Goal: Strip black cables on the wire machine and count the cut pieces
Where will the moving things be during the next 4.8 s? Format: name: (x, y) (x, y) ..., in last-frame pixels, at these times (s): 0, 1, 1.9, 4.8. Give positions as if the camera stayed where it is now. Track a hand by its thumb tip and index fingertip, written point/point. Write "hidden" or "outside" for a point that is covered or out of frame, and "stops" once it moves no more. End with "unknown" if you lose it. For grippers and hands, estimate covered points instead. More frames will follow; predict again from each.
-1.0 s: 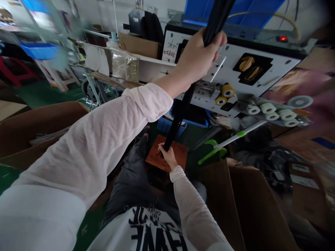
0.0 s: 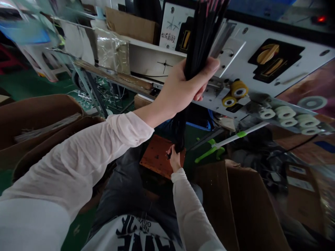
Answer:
large bundle of black cables: (193, 73) (146, 104) (143, 192) hidden
few cut black cables: hidden (163, 76) (163, 76) (147, 66)
left hand: (217, 65)/(215, 73) (168, 87)/(169, 98) (59, 162)/(70, 163) unknown
right hand: (172, 146)/(170, 152) (174, 151)/(173, 150) (173, 180)/(175, 181) (165, 82)/(165, 80)

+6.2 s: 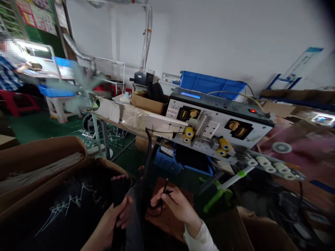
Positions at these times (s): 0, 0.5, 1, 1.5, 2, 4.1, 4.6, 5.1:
large bundle of black cables: (119, 199) (142, 206) (143, 208) (133, 201) hidden hidden hidden (133, 192)
few cut black cables: (160, 199) (152, 204) hidden hidden hidden hidden hidden hidden
left hand: (128, 196)/(132, 203) (150, 204)/(154, 206) (150, 211)/(155, 211) (139, 204)/(143, 204) unknown
right hand: (162, 195)/(155, 203) (151, 188)/(147, 193) (150, 190)/(150, 173) (157, 181)/(156, 174) (151, 182)/(151, 181) unknown

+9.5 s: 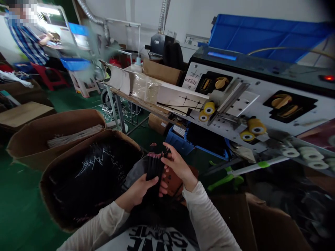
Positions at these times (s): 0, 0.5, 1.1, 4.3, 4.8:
large bundle of black cables: (153, 173) (152, 174) (138, 167) (89, 114) (102, 138)
white and orange notebook: hidden hidden hidden outside (185, 174)
left hand: (160, 177)/(163, 177) (159, 180)/(162, 180) (145, 173)/(149, 174) (100, 116)/(101, 118) unknown
right hand: (162, 158)/(163, 145) (163, 152)/(164, 141) (189, 119)/(184, 116) outside (210, 171)/(211, 162)

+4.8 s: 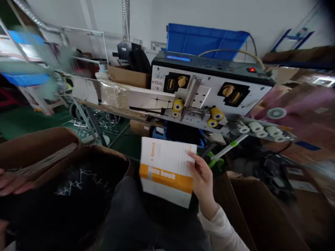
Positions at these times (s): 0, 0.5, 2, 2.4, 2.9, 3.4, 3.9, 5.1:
large bundle of black cables: (67, 158) (90, 181) (133, 191) (130, 195) (132, 189) (135, 188) stops
white and orange notebook: (167, 171) (165, 174) (163, 176) (163, 176) (164, 175) (159, 169) stops
right hand: (188, 161)/(187, 153) (157, 196)/(148, 189) (174, 198)/(182, 188) (172, 196)/(181, 186) (156, 201)/(153, 195) (166, 191)/(171, 181) (162, 190)/(168, 181) (155, 188)/(159, 176)

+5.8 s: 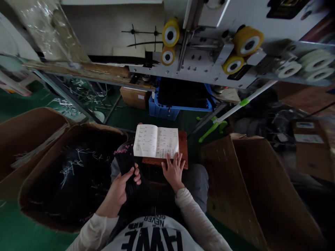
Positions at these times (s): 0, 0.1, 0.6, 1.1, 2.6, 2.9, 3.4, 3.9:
large bundle of black cables: (126, 166) (125, 166) (122, 168) (124, 166) (99, 164) (88, 167) (83, 171) (83, 167)
white and orange notebook: (157, 142) (156, 142) (157, 143) (161, 144) (108, 162) stops
left hand: (136, 169)/(137, 166) (135, 169)/(136, 166) (133, 169)/(134, 166) (134, 169)/(135, 166) (109, 164)/(114, 160) (101, 169)/(107, 164) (96, 170)/(102, 166) (96, 167)/(102, 163)
right hand: (163, 163)/(168, 154) (162, 162)/(167, 153) (148, 165)/(145, 158) (163, 164)/(163, 155) (136, 119)/(135, 105) (140, 61)/(142, 65) (135, 50)/(136, 54) (132, 61)/(131, 61)

